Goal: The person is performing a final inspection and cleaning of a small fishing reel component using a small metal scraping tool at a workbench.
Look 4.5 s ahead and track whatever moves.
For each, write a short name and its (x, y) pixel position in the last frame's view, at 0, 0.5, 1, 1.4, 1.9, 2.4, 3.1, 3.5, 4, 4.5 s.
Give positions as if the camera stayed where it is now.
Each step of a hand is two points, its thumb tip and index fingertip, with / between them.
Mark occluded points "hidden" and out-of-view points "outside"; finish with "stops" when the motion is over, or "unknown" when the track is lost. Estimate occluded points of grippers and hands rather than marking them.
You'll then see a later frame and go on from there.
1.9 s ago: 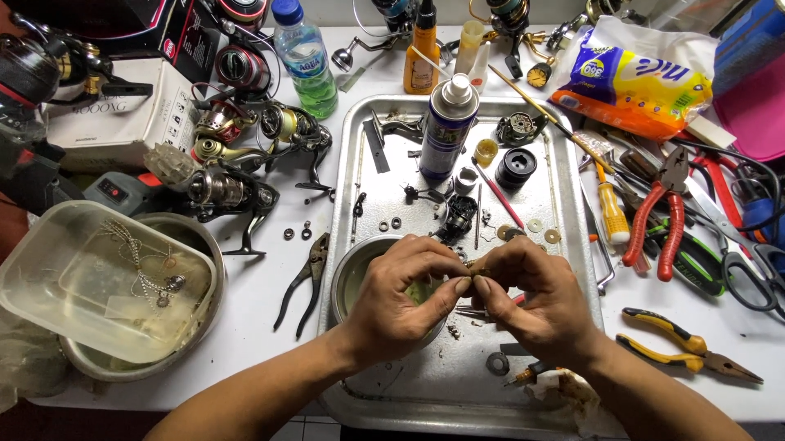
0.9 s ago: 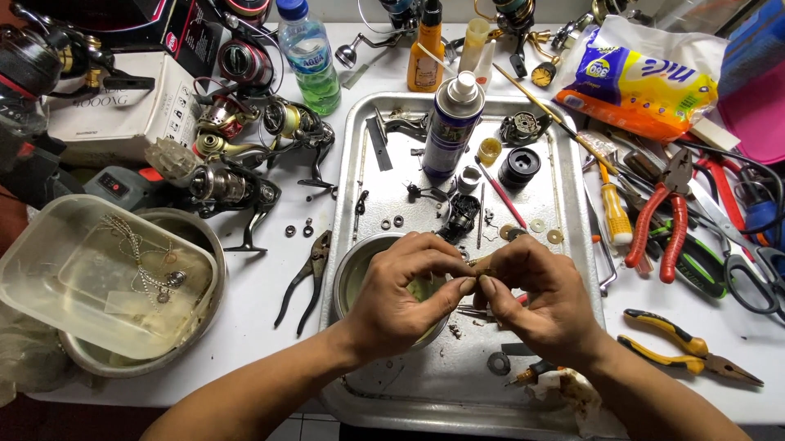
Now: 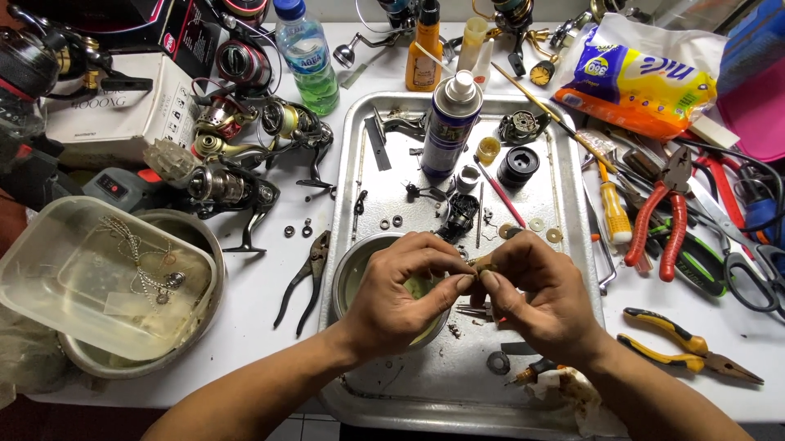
right hand: (485, 280)/(489, 278) (481, 279)/(489, 278) (480, 280)/(491, 278) (481, 280)/(490, 276) (481, 279)/(491, 270) (487, 284)/(489, 269) (478, 285)/(483, 271) (485, 278)/(492, 267) (478, 283)/(483, 266) (493, 275)/(496, 262)

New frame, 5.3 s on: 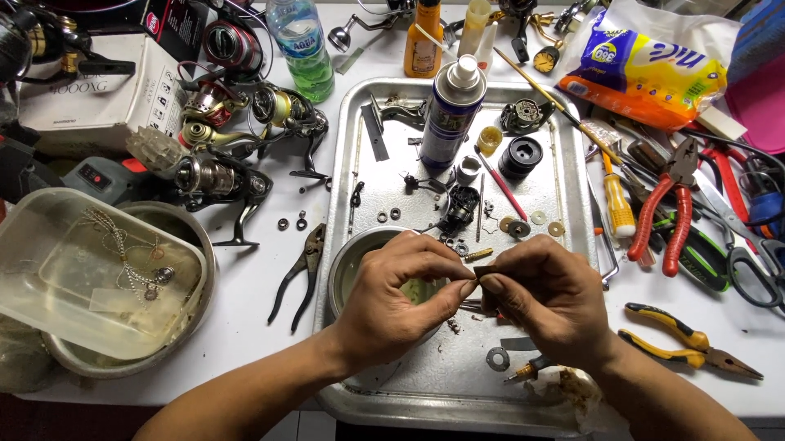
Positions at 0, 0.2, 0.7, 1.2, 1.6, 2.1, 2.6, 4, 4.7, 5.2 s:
small brass reel part: (476, 279) (475, 283) (475, 284) (474, 284) (473, 284) (473, 286) (474, 286) (482, 292) (482, 313) (480, 307)
small piece of dark sandpaper: (483, 271) (483, 273) (482, 273) (481, 274) (479, 274) (479, 274) (480, 275) (494, 268) (489, 279) (485, 287)
left hand: (471, 286)/(470, 278) (472, 289)/(471, 281) (473, 290)/(472, 282) (470, 292)/(471, 284) (473, 293)/(471, 285) (472, 293)/(473, 287) (475, 294)/(475, 289) (474, 296)/(475, 290) (474, 316)/(476, 312) (472, 310)/(470, 307)
right hand: (492, 287)/(496, 275) (490, 286)/(493, 275) (488, 287)/(492, 273) (488, 287)/(493, 273) (486, 287)/(491, 273) (485, 287)/(492, 273) (484, 288)/(492, 273) (502, 278)/(504, 268) (484, 275)/(479, 256) (484, 275)/(480, 265)

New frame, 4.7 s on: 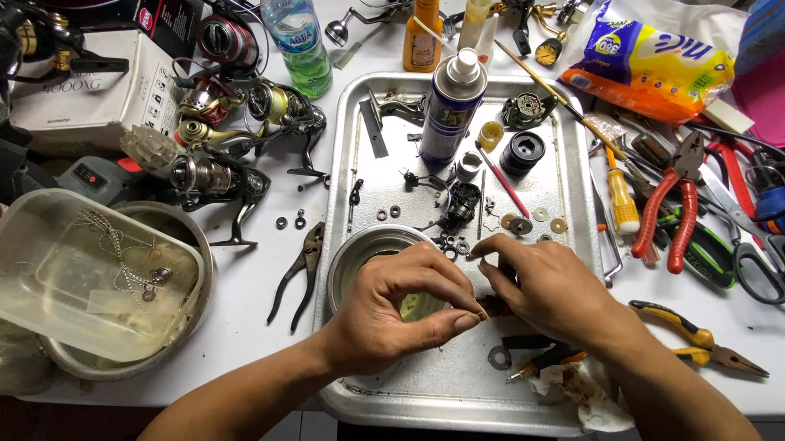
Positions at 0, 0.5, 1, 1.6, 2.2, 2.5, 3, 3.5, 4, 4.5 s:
small brass reel part: (483, 315) (482, 309) (482, 304) (481, 300) (476, 288) (473, 283) stops
small toothed metal washer: hidden hidden (482, 281) (484, 280) (516, 227) (545, 243) stops
small red-and-black needle-nose pliers: (498, 306) (498, 306) (498, 306) (498, 306) (498, 306) (498, 306) (498, 306) (514, 312) (577, 206) (552, 210)
left hand: (475, 318)/(477, 314) (473, 312)/(471, 309) (479, 313)/(476, 304) (475, 309)/(478, 302) (465, 293)/(470, 286) (463, 286)/(466, 283) stops
right hand: (485, 274)/(480, 254) (485, 275)/(481, 264) (492, 306)/(491, 300) (493, 303)/(492, 297) (513, 245)/(517, 230) (550, 233)/(557, 228) (530, 306)/(539, 281) (520, 325)/(526, 291) (570, 224)/(609, 205) (531, 318)/(543, 296)

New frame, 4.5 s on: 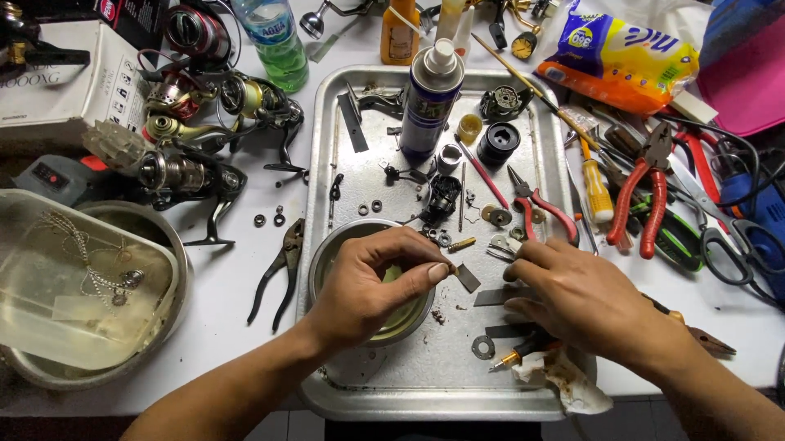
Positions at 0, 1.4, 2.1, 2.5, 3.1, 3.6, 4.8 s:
dark utility knife blade: (495, 296) (474, 285) (470, 287) stops
right hand: (512, 308)/(523, 286) (472, 282)/(489, 293) (468, 286)/(489, 298) (471, 287)/(495, 300) (467, 288)/(484, 300) (467, 288)/(490, 298) (470, 287)/(496, 300)

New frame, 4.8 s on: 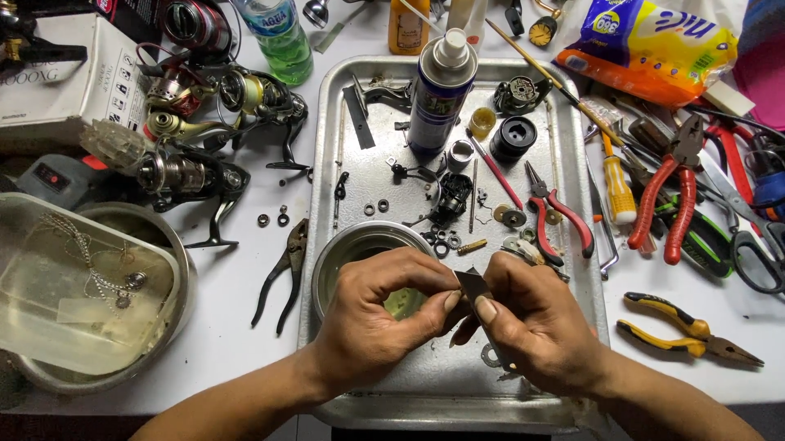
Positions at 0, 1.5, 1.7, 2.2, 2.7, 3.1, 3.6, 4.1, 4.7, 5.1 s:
right hand: (482, 300)/(509, 313) (480, 303)/(500, 314) (480, 303)/(500, 314) (481, 304)/(499, 316) (479, 306)/(494, 316) (480, 305)/(488, 316) (481, 308)/(484, 316) (479, 307)/(485, 318) (477, 307)/(483, 318) (484, 308)/(502, 319)

